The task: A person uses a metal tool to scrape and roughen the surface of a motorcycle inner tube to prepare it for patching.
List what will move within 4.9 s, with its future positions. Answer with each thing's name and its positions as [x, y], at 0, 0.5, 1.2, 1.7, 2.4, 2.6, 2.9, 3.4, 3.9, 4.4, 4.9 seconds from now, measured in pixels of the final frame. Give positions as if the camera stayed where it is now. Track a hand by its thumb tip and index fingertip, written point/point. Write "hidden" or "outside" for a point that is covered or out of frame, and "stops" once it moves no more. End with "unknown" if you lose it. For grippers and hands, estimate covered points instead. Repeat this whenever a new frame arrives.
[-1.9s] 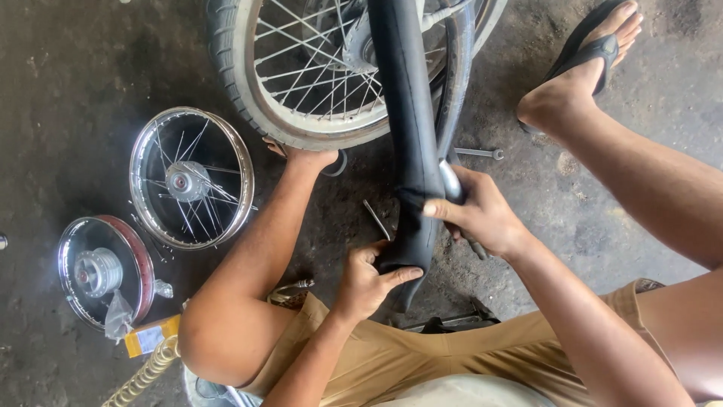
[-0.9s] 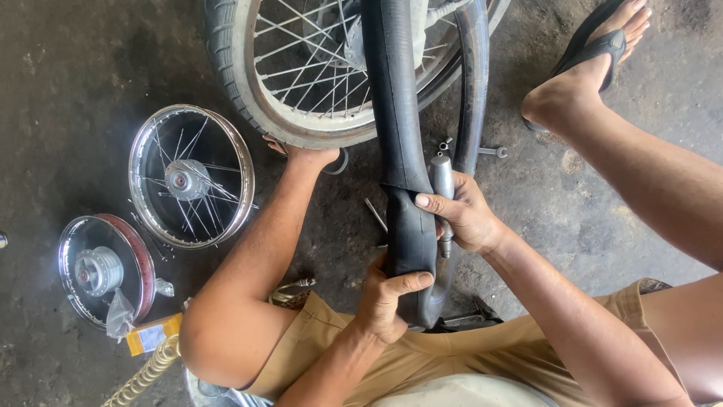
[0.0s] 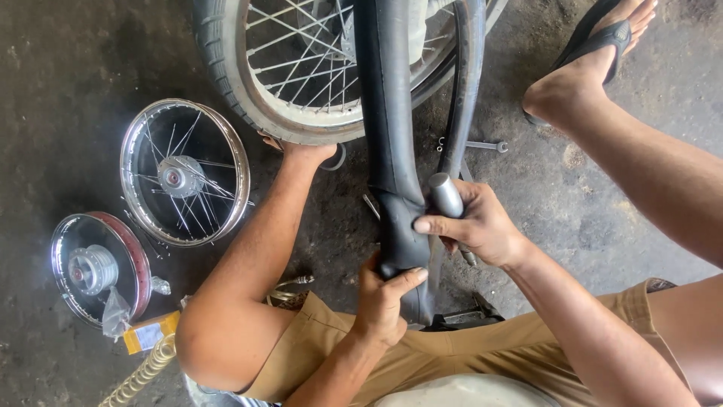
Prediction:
black rubber inner tube: [391, 145] [385, 147] [384, 149] [392, 150] [383, 148] [386, 146] [390, 146] [387, 146] [378, 135] [365, 134] [368, 129]
stepped metal cylinder shaft: [450, 209] [444, 218] [442, 220] [462, 225] [438, 244] [432, 249] [434, 251] [436, 258] [438, 263] [444, 250] [427, 255]
left hand: [420, 276]/[414, 253] [423, 276]/[427, 240] [421, 272]/[421, 248] [422, 281]/[420, 254] [417, 273]/[401, 243] [424, 274]/[400, 238] [405, 268]/[396, 249] [419, 265]/[389, 251] [410, 264]/[414, 229] [410, 252]/[388, 224] [380, 318]/[363, 280]
right hand: [423, 229]/[430, 219] [418, 218]/[429, 213] [416, 217]/[419, 209] [440, 203]/[429, 210] [405, 231]/[415, 252] [409, 228]/[415, 246] [417, 230]/[430, 257] [418, 231]/[406, 225] [419, 240]/[398, 194] [408, 275]/[397, 203] [406, 270]/[404, 236]

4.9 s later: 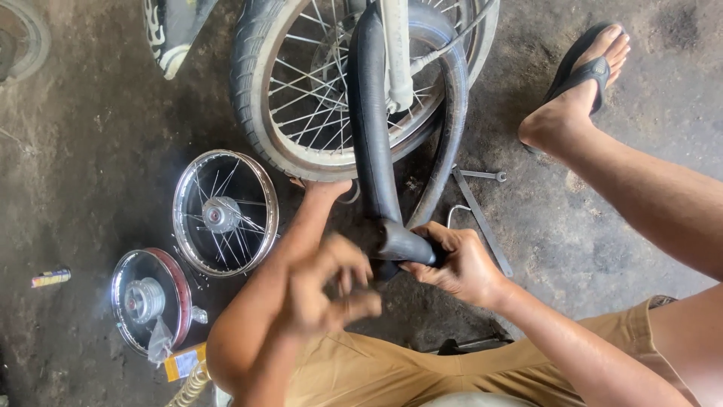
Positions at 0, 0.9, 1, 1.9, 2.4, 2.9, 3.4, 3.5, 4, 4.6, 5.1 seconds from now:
black rubber inner tube: [373, 156] [363, 152] [355, 150] [367, 154] [369, 147] [367, 149] [371, 154] stops
stepped metal cylinder shaft: [426, 262] [410, 272] [399, 266] [396, 274] [396, 275] [397, 273] [400, 274] stops
flat metal hacksaw blade: [481, 222] [481, 222] [481, 222] [448, 170] [366, 219] [372, 211] [374, 213] [376, 209] [379, 207] [365, 228] [378, 204]
left hand: [379, 306]/[366, 278] [366, 243]/[386, 222] [355, 246]/[373, 223] [359, 239]/[383, 228] [362, 237]/[383, 234] [361, 235]/[381, 229] [365, 236]/[386, 230] [367, 237]/[387, 231] [372, 240]/[388, 236] stops
right hand: [409, 276]/[407, 247] [399, 248]/[407, 241] [452, 186]/[451, 207] [467, 187]/[474, 181] [401, 243]/[396, 243] [405, 240]/[397, 220] [409, 222]/[399, 214] [408, 222]/[405, 197] [398, 228]/[411, 206] [388, 254]/[399, 225] [401, 228]/[418, 203]

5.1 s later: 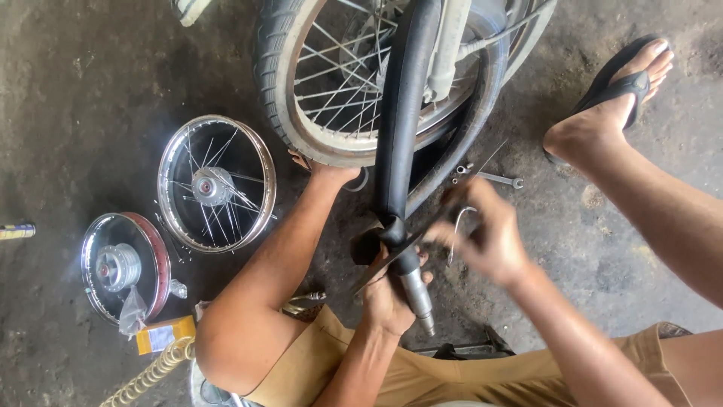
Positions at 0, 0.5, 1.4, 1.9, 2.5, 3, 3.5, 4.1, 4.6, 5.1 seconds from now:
stepped metal cylinder shaft: [413, 287] [418, 286] [424, 282] [420, 291] [416, 295] [416, 297] [416, 302] stops
flat metal hacksaw blade: [432, 223] [447, 211] [443, 215] [451, 208] [439, 218] [448, 210] [424, 246] [440, 216] [436, 227] [416, 256]
left hand: [382, 242]/[403, 241] [386, 241]/[400, 235] [396, 249]/[403, 236] [387, 243]/[404, 238] [385, 246]/[409, 245] [386, 256]/[408, 243] [389, 256]/[415, 256] [391, 258]/[414, 249] [389, 259]/[415, 254] [385, 261]/[407, 252]
right hand: [424, 237]/[444, 211] [440, 221]/[462, 196] [430, 236]/[452, 203] [447, 215]/[466, 190] [433, 226]/[452, 201] [444, 216]/[461, 184] [422, 249]/[440, 226] [438, 220]/[460, 196] [430, 237]/[445, 215] [410, 268]/[423, 242]

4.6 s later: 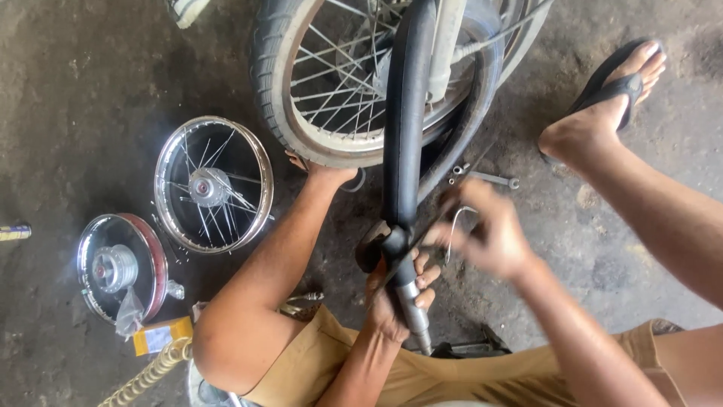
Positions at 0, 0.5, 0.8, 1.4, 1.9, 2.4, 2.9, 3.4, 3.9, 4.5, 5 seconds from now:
stepped metal cylinder shaft: [410, 301] [409, 301] [410, 302] [413, 301] [408, 302] [411, 298] [417, 292] [418, 291] [423, 290] [425, 288] [429, 294]
flat metal hacksaw blade: [432, 226] [412, 255] [416, 243] [434, 218] [409, 252] [404, 255] [449, 214] [449, 213] [434, 231] [451, 211] [415, 255]
left hand: [386, 258]/[412, 253] [382, 261]/[404, 251] [387, 257]/[413, 256] [389, 257]/[412, 252] [383, 261]/[418, 236] [380, 262]/[404, 232] [389, 253]/[406, 236] [389, 252]/[403, 235] [401, 258]/[412, 239] [397, 251]/[406, 240] [401, 254]/[412, 245]
right hand: [426, 236]/[441, 214] [407, 267]/[419, 241] [413, 254]/[426, 230] [432, 227]/[446, 191] [407, 265]/[421, 240] [398, 262]/[416, 242] [431, 228]/[454, 205] [436, 229]/[458, 200] [418, 256]/[435, 225] [434, 231]/[449, 204] [408, 276]/[420, 254]

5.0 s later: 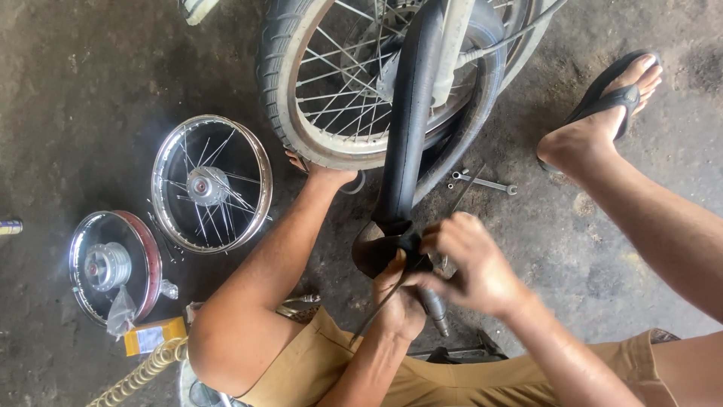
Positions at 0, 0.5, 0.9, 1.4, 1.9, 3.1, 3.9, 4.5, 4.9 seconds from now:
flat metal hacksaw blade: [417, 258] [424, 251] [451, 220] [414, 273] [447, 233] [426, 260] [444, 228] [420, 258] [423, 255]
left hand: [403, 257]/[413, 248] [401, 256]/[412, 251] [401, 245]/[414, 250] [394, 243]/[409, 247] [385, 243]/[399, 248] [392, 240]/[404, 242] [384, 247]/[402, 248] [384, 249]/[405, 250] [386, 259]/[406, 242]
right hand: [410, 279]/[422, 257] [405, 279]/[421, 257] [425, 249]/[439, 224] [402, 288]/[418, 261] [429, 244]/[447, 228] [411, 270]/[428, 249] [430, 239]/[446, 223] [417, 259]/[433, 239] [415, 273]/[425, 247]

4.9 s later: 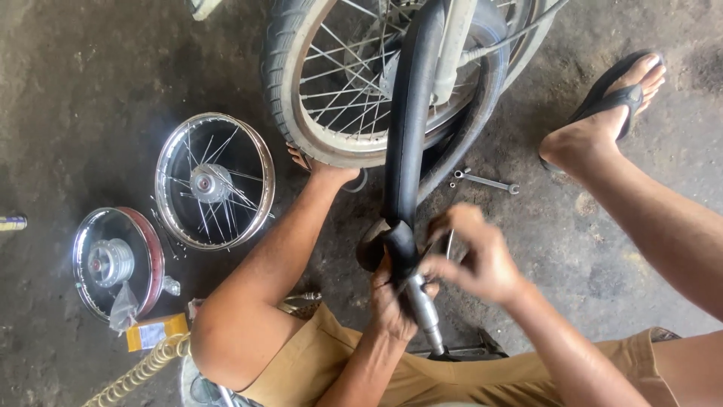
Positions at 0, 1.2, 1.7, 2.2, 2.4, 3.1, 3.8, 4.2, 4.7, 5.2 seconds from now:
flat metal hacksaw blade: [427, 252] [436, 234] [414, 269] [438, 232] [437, 216] [420, 265] [434, 223] [417, 261] [445, 216] [448, 225]
left hand: [389, 256]/[410, 239] [392, 257]/[409, 254] [392, 252]/[410, 247] [391, 250]/[412, 257] [389, 250]/[411, 253] [386, 249]/[411, 258] [392, 250]/[413, 249] [390, 252]/[407, 242] [399, 258]/[414, 237] [392, 248]/[414, 243]
right hand: [418, 269]/[428, 244] [422, 248]/[441, 228] [409, 283]/[423, 256] [424, 243]/[440, 223] [432, 225]/[453, 206] [413, 269]/[431, 245] [429, 228]/[449, 212] [409, 272]/[425, 248] [435, 227]/[462, 208] [429, 241]/[450, 221]

